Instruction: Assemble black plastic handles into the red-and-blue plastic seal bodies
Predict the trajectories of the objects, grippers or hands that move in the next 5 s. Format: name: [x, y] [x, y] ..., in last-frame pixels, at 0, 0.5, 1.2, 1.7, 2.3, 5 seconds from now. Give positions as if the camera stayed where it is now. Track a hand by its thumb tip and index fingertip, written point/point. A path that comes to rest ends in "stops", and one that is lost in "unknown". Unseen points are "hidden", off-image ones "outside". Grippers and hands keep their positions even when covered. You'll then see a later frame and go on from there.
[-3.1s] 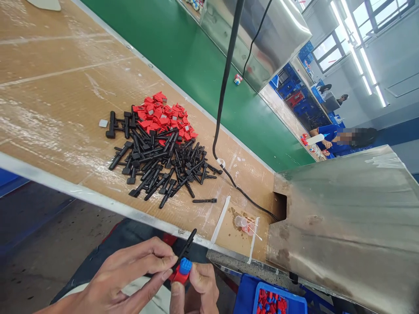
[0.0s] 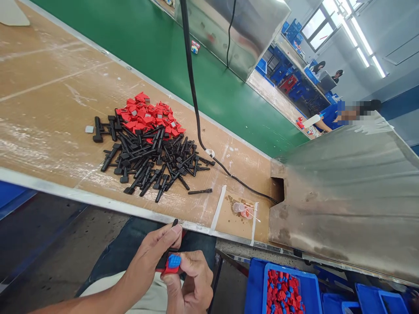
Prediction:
black plastic handle: [168, 245] [167, 248] [170, 245] [170, 243] [171, 239] [174, 238]
red-and-blue plastic seal body: [172, 264] [170, 269] [176, 261] [180, 268] [195, 271] hidden
left hand: [182, 224]/[164, 251] [183, 227]/[167, 255] [190, 221]/[176, 247] [189, 222]/[173, 247] [193, 222]/[176, 241] [190, 219]/[170, 248]
right hand: [171, 276]/[175, 265] [169, 279]/[170, 269] [178, 272]/[181, 259] [192, 275]/[183, 270] [196, 292]/[195, 259] unknown

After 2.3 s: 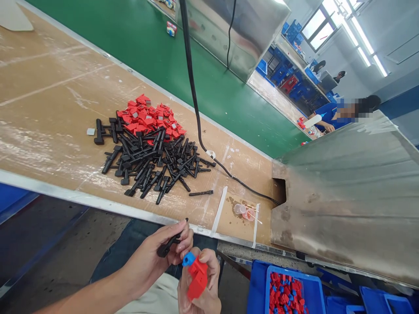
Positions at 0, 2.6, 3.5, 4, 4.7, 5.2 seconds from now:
black plastic handle: [172, 242] [174, 241] [180, 241] [174, 244] [174, 236] [179, 232]
red-and-blue plastic seal body: [196, 275] hidden [203, 256] [194, 261] [191, 262] [195, 254]
left hand: [194, 224]/[177, 243] [191, 222]/[170, 251] [199, 225]/[182, 248] [178, 223]/[176, 251] [180, 219]/[173, 244] [188, 215]/[180, 237]

